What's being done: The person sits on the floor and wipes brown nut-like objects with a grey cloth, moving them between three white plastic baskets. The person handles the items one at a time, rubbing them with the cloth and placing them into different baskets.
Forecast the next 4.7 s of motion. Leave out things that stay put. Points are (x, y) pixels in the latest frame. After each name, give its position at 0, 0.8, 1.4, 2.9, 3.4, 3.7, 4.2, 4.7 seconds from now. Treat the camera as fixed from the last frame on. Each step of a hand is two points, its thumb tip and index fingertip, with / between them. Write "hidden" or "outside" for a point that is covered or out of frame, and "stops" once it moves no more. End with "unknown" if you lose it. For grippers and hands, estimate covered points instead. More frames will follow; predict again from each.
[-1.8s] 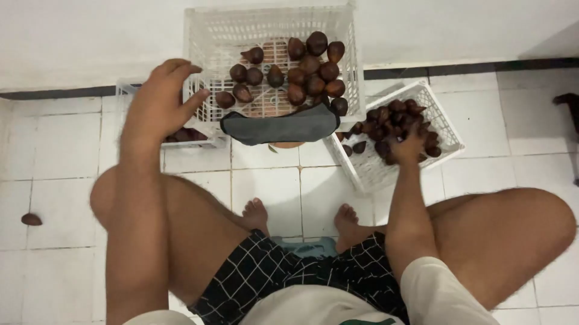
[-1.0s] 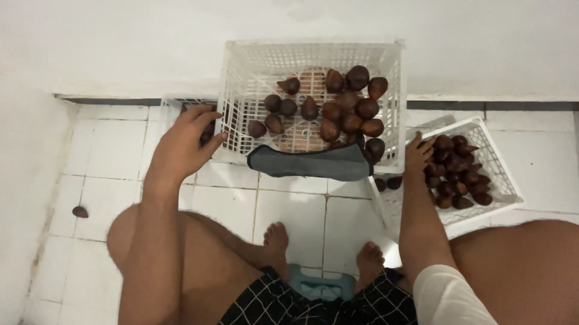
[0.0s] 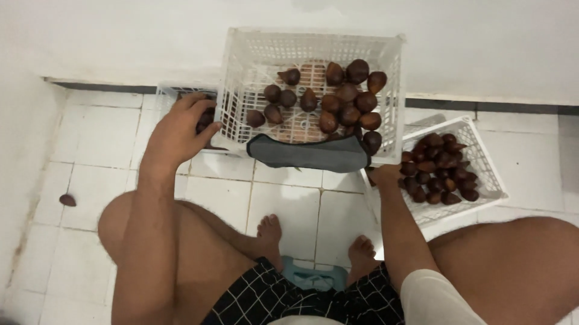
first handful of brown salak fruits: hidden (380, 167) (378, 167) (328, 100) (308, 106) (295, 120) (310, 120) (313, 124)
left hand: (220, 123)/(216, 105) (228, 124)/(225, 107) (237, 115)/(234, 99) (310, 84)/(318, 89) (277, 110)/(262, 79) (293, 107)/(279, 98) (280, 132)/(283, 112) (266, 113)/(262, 92)
right hand: (366, 165)/(381, 168) (375, 170)/(359, 162) (372, 176)/(363, 169) (311, 104)/(313, 81) (299, 130)/(299, 109) (274, 147)/(267, 92) (303, 134)/(299, 115) (426, 72)/(427, 66)

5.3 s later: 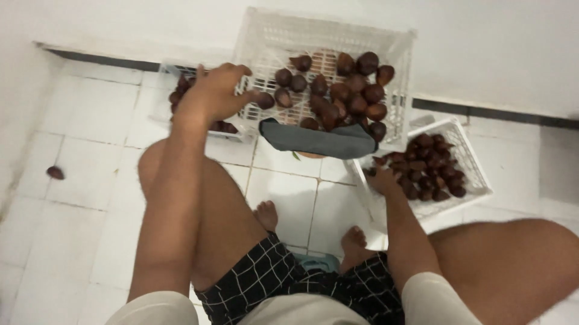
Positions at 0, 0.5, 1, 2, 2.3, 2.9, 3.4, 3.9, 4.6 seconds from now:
second handful of brown salak fruits: hidden (386, 163) (375, 164) (378, 171) (393, 166) (493, 93) (363, 86) (345, 94) (355, 92)
left hand: (260, 93)/(248, 74) (257, 99)/(249, 85) (251, 106)/(243, 93) (244, 103)/(235, 84) (252, 98)/(244, 78) (308, 105)/(307, 84) (308, 102)/(301, 90) (304, 105)/(296, 90) (293, 110)/(288, 101)
right hand: (361, 172)/(375, 159) (363, 168)/(384, 156) (367, 168)/(370, 154) (367, 181)/(375, 164) (378, 173)/(392, 157) (473, 95)/(531, 81) (356, 91)/(364, 66) (337, 101)/(340, 73) (416, 161)/(440, 152)

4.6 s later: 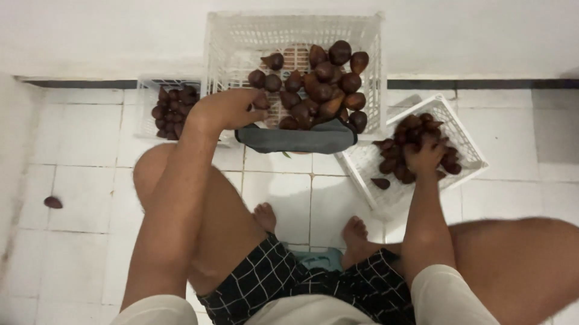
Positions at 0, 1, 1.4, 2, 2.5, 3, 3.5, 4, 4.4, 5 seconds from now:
third handful of brown salak fruits: hidden (388, 157) (388, 157) (397, 163) (397, 167) (385, 164) (374, 166) (448, 104) (331, 81) (288, 98)
left hand: (265, 114)/(260, 105) (237, 118)/(229, 106) (233, 123)/(229, 108) (232, 121)/(227, 107) (231, 123)/(228, 109) (238, 122)/(233, 108) (243, 118)/(243, 102) (243, 114)/(230, 119) (288, 137)/(275, 130) (281, 130)/(279, 120)
right hand: (406, 144)/(429, 132) (370, 186)/(387, 150) (373, 187)/(383, 152) (376, 179)/(395, 157) (383, 174)/(394, 164) (370, 178)/(381, 161) (362, 173)/(372, 159) (446, 90)/(459, 95) (318, 96)/(325, 70) (333, 71)/(331, 48)

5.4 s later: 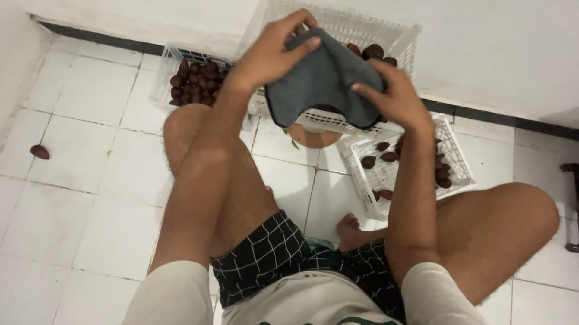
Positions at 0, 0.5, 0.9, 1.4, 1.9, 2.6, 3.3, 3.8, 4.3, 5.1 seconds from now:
grey cloth: (322, 79) (351, 61) (350, 67) (386, 93) (403, 90) (388, 32) (408, 9) (458, 26) (466, 28) (405, 25)
round brown salak fruit: hidden hidden hidden hidden hidden hidden hidden hidden (343, 96) (365, 31)
left hand: (317, 39)/(315, 33) (285, 28)/(289, 20) (260, 3)/outside (295, 47)/(286, 3) (402, 61)/outside (377, 43)/(359, 7) (344, 24)/(359, 41) (341, 69)/(351, 80) (344, 109)/(341, 96) (367, 45)/(363, 19)
right hand: (352, 85)/(353, 76) (408, 62)/(415, 59) (448, 54)/(435, 54) (493, 102)/(524, 70) outside (405, 34)/(410, 1) (478, 6)/outside (470, 16)/(492, 2) (490, 9)/outside (412, 11)/(404, 8)

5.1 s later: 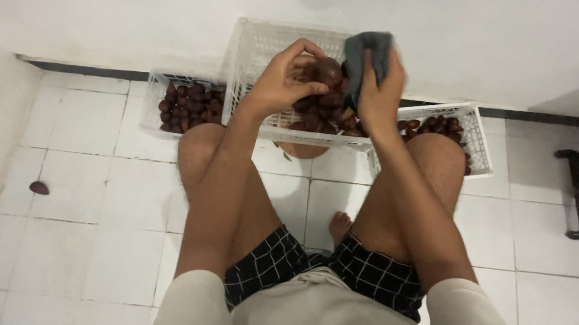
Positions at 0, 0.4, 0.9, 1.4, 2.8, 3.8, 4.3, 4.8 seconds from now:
grey cloth: (366, 61) (307, 78) (260, 68) (227, 72) (226, 76) (232, 87) (246, 92) (293, 108)
round brown salak fruit: (327, 73) (286, 71) (237, 69) (194, 73) (195, 86) (205, 86) (191, 81) (213, 148)
left hand: (330, 86)/(324, 62) (291, 67)/(301, 55) (239, 74)/(242, 42) (193, 76)/(191, 55) (203, 99)/(187, 82) (215, 99)/(184, 71) (186, 77)/(191, 67) (213, 140)/(216, 144)
right hand: (371, 49)/(365, 44) (316, 75)/(308, 61) (277, 66)/(258, 46) (231, 64)/(231, 62) (223, 66)/(224, 56) (246, 86)/(234, 65) (258, 97)/(247, 75) (292, 99)/(293, 95)

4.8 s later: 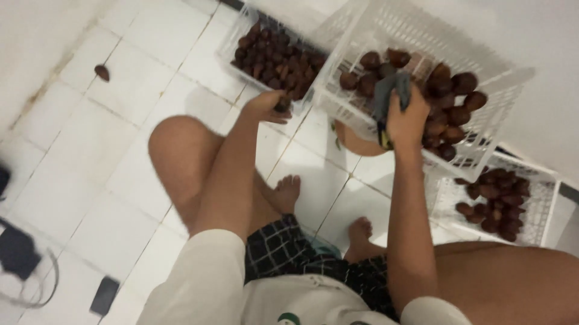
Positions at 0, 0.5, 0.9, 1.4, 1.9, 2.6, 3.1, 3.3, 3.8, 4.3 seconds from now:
grey cloth: (392, 99) (395, 96) (437, 99) (504, 138) (541, 111) outside (570, 102) (570, 101) (568, 95) outside
round brown salak fruit: (281, 104) (290, 93) hidden hidden hidden hidden hidden hidden hidden hidden
pointed brown salak fruit: (349, 80) (349, 80) (349, 80) (386, 68) (514, 98) (522, 65) (544, 54) (531, 79) (545, 67) (540, 64)
left hand: (288, 96)/(284, 101) (294, 98)/(294, 92) (370, 39)/(378, 35) (391, 67)/(385, 70) (504, 100)/(522, 85) (528, 93)/(547, 44) (531, 66)/(542, 48) (537, 93)/(556, 60) (531, 80)/(565, 44) (543, 80)/(552, 54)
right hand: (397, 89)/(398, 86) (405, 89)/(401, 95) (451, 88)/(441, 89) (506, 130)/(533, 119) (545, 121)/outside outside outside (573, 111)/outside (574, 96)/outside (559, 106)/outside

